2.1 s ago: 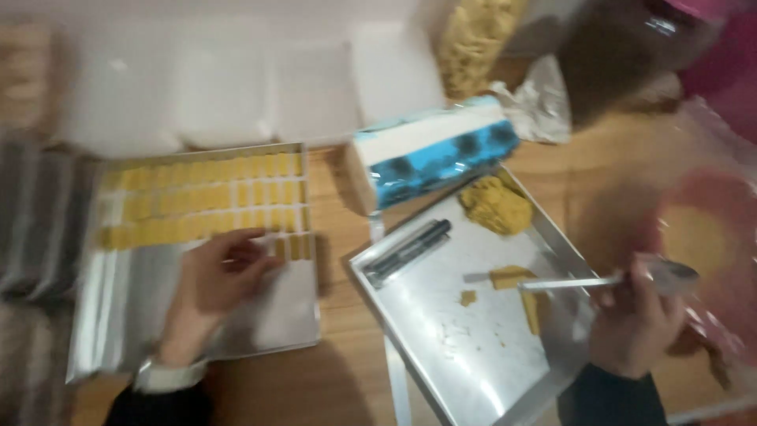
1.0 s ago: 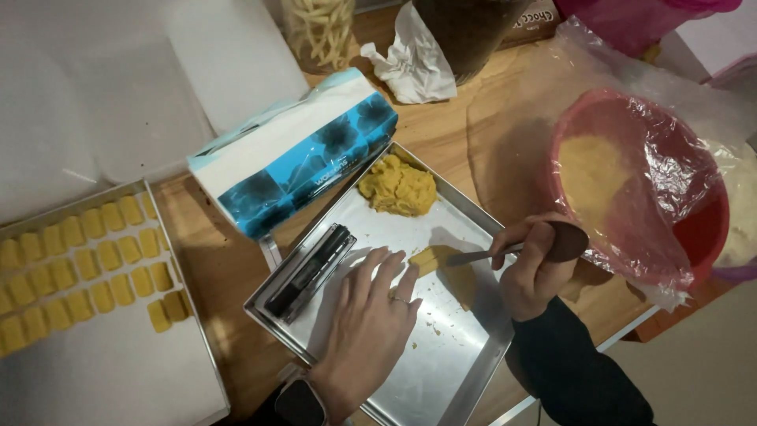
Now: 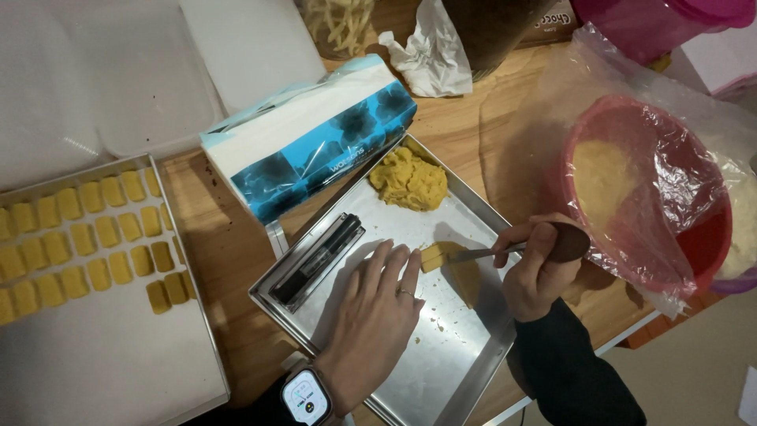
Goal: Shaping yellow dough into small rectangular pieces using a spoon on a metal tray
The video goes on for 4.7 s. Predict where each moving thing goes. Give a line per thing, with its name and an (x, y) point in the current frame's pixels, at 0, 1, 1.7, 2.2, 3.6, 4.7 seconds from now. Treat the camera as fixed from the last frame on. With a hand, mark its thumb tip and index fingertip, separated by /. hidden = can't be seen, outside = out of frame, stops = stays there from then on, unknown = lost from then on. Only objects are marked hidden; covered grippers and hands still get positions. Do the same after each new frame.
metal spoon: (520, 247) (513, 248) (514, 243) (515, 238) (509, 229) (503, 229)
left hand: (421, 303)/(416, 252) (420, 306)/(414, 254) (420, 303)/(414, 253) (420, 304)/(407, 253) (419, 304)/(401, 256) (421, 304)/(403, 257)
right hand: (545, 226)/(535, 225) (534, 229)/(529, 227) (538, 220)/(528, 220) (537, 207)/(525, 213) (529, 199)/(521, 205) (522, 203)/(513, 211)

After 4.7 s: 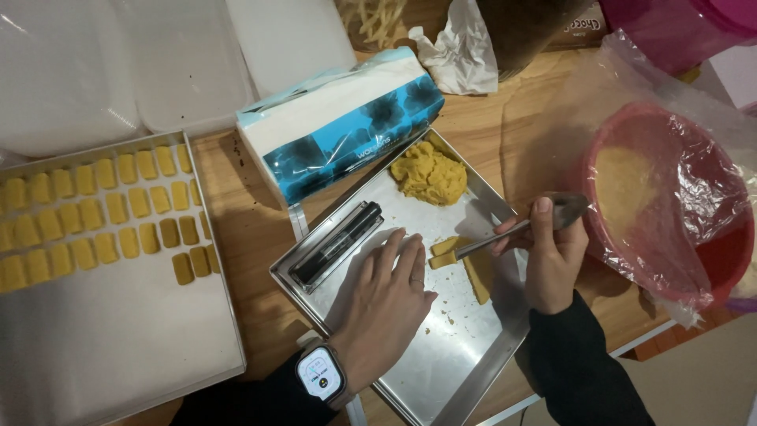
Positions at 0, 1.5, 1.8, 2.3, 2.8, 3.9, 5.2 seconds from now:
metal spoon: (522, 227) (517, 226) (518, 224) (506, 231) (497, 237) (505, 244) (507, 240)
small rectangular yellow dough piece: (442, 260) (443, 260) (445, 265) (435, 271) (430, 278) (465, 325) (458, 302)
left hand: (434, 296)/(419, 249) (438, 294)/(428, 239) (452, 292)/(439, 243) (440, 285)/(435, 269) (440, 286)/(433, 272) (468, 348)/(478, 304) (467, 325)/(472, 282)
right hand: (543, 202)/(532, 210) (533, 201)/(522, 211) (531, 200)/(521, 210) (516, 210)/(505, 219) (504, 220)/(497, 226) (501, 215)/(493, 229) (510, 210)/(501, 223)

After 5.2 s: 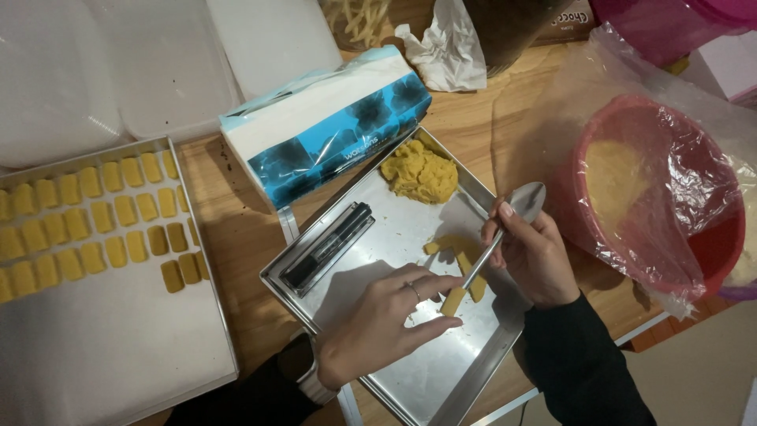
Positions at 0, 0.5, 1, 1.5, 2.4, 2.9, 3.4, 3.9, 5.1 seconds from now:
metal spoon: (499, 238) (498, 239) (495, 237) (494, 240) (493, 270) (471, 284) (465, 284) (468, 278) (499, 221)
small rectangular yellow dough piece: (452, 301) (451, 302) (450, 298) (451, 302) (463, 344) (466, 364) (463, 361) (460, 353) (436, 251)
left hand: (460, 324)/(464, 281) (461, 331)/(464, 273) (458, 319)/(464, 270) (461, 324)/(471, 282) (464, 383)/(497, 304) (456, 390)/(492, 334) (457, 385)/(475, 348) (461, 378)/(474, 339) (433, 278)/(433, 240)
right hand: (501, 207)/(493, 220) (499, 208)/(491, 222) (500, 209)/(489, 221) (498, 209)/(488, 223) (495, 225)/(482, 216) (475, 252)/(457, 214) (469, 250)/(449, 208) (470, 246)/(451, 209) (516, 206)/(525, 193)

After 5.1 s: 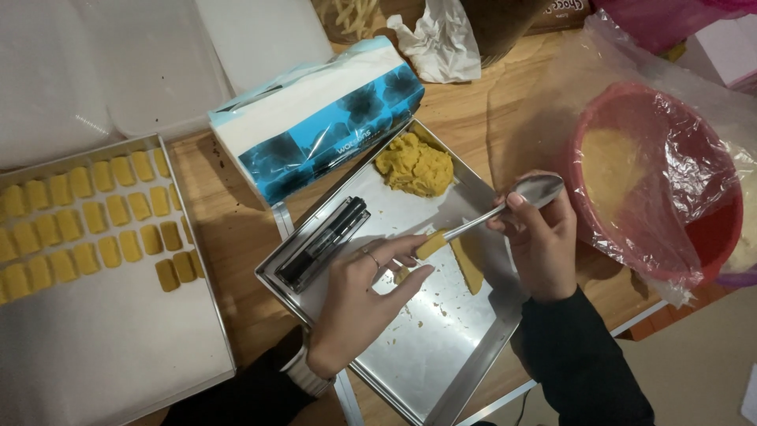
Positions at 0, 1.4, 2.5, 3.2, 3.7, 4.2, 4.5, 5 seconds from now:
metal spoon: (494, 213) (480, 226) (460, 280) (462, 280) (484, 238) (488, 223) (486, 222) (476, 226)
small rectangular yellow dough piece: (431, 245) (429, 281) (453, 357) (454, 354) (456, 302) (441, 277) (437, 275) (420, 271)
left hand: (428, 272)/(427, 233) (451, 299)/(451, 241) (443, 352)/(464, 339) (449, 350)/(462, 335) (462, 330)/(465, 266) (451, 307)/(452, 244) (446, 298)/(448, 242) (435, 282)/(429, 242)
right hand: (510, 197)/(520, 185) (491, 208)/(493, 190) (458, 246)/(439, 218) (461, 244)/(443, 216) (492, 205)/(488, 178) (500, 197)/(499, 175) (499, 197)/(500, 178) (493, 206)/(497, 184)

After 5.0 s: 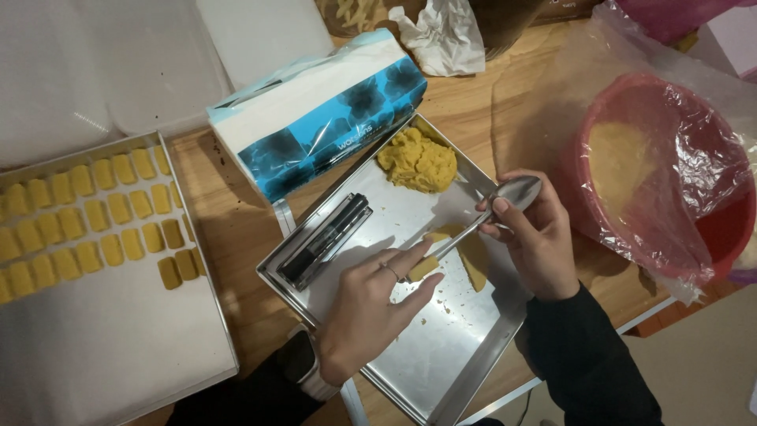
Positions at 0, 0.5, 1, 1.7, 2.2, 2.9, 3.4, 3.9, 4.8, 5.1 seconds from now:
metal spoon: (479, 222) (474, 224) (485, 215) (485, 217) (479, 222) (520, 201) (515, 204) (506, 204) (505, 208) (504, 210)
small rectangular yellow dough piece: (422, 269) (417, 273) (426, 260) (427, 265) (421, 267) (405, 257) hidden hidden (140, 281) (145, 279)
left hand: (438, 280)/(431, 239) (433, 275)/(430, 251) (431, 274)/(429, 243) (441, 283)/(427, 225) (432, 276)/(427, 249) (420, 283)/(420, 244) (148, 261)/(172, 235) (114, 276)/(117, 278) (122, 279)/(120, 275) (128, 280)/(127, 271)
right hand: (497, 203)/(501, 180) (492, 206)/(494, 185) (500, 197)/(506, 178) (499, 200)/(501, 180) (496, 203)/(498, 184) (539, 184)/(544, 181) (533, 185)/(539, 176) (519, 186)/(527, 182) stops

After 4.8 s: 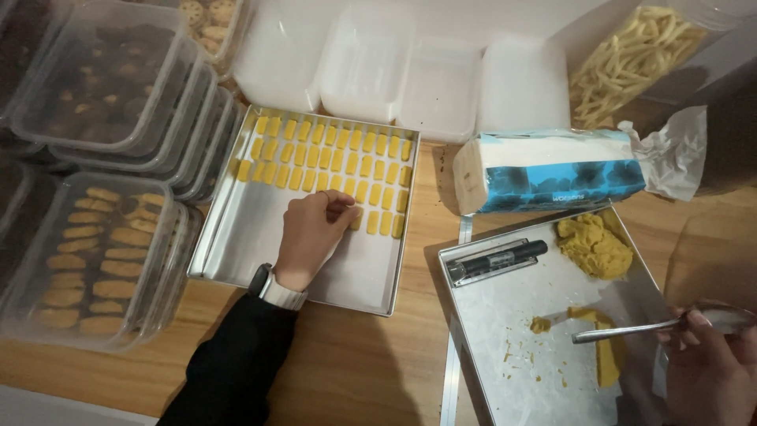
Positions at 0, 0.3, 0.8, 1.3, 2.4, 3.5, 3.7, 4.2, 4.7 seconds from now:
metal spoon: (667, 324) (666, 324) (666, 325) (667, 326) (703, 317) (720, 322) (724, 333) (699, 323) (694, 321)
left hand: (359, 209)/(355, 207) (359, 212)/(357, 207) (360, 213)/(357, 205) (358, 208)/(359, 204) (366, 186)/(365, 167) (572, 332)/(568, 306) stops
right hand: (692, 315)/(705, 309) (691, 316)/(707, 307) (695, 316)/(708, 307) (694, 316)/(704, 308) (741, 315)/outside (742, 325)/(744, 314) (747, 337)/(745, 331) (719, 324)/(720, 322) (714, 319)/(715, 319)

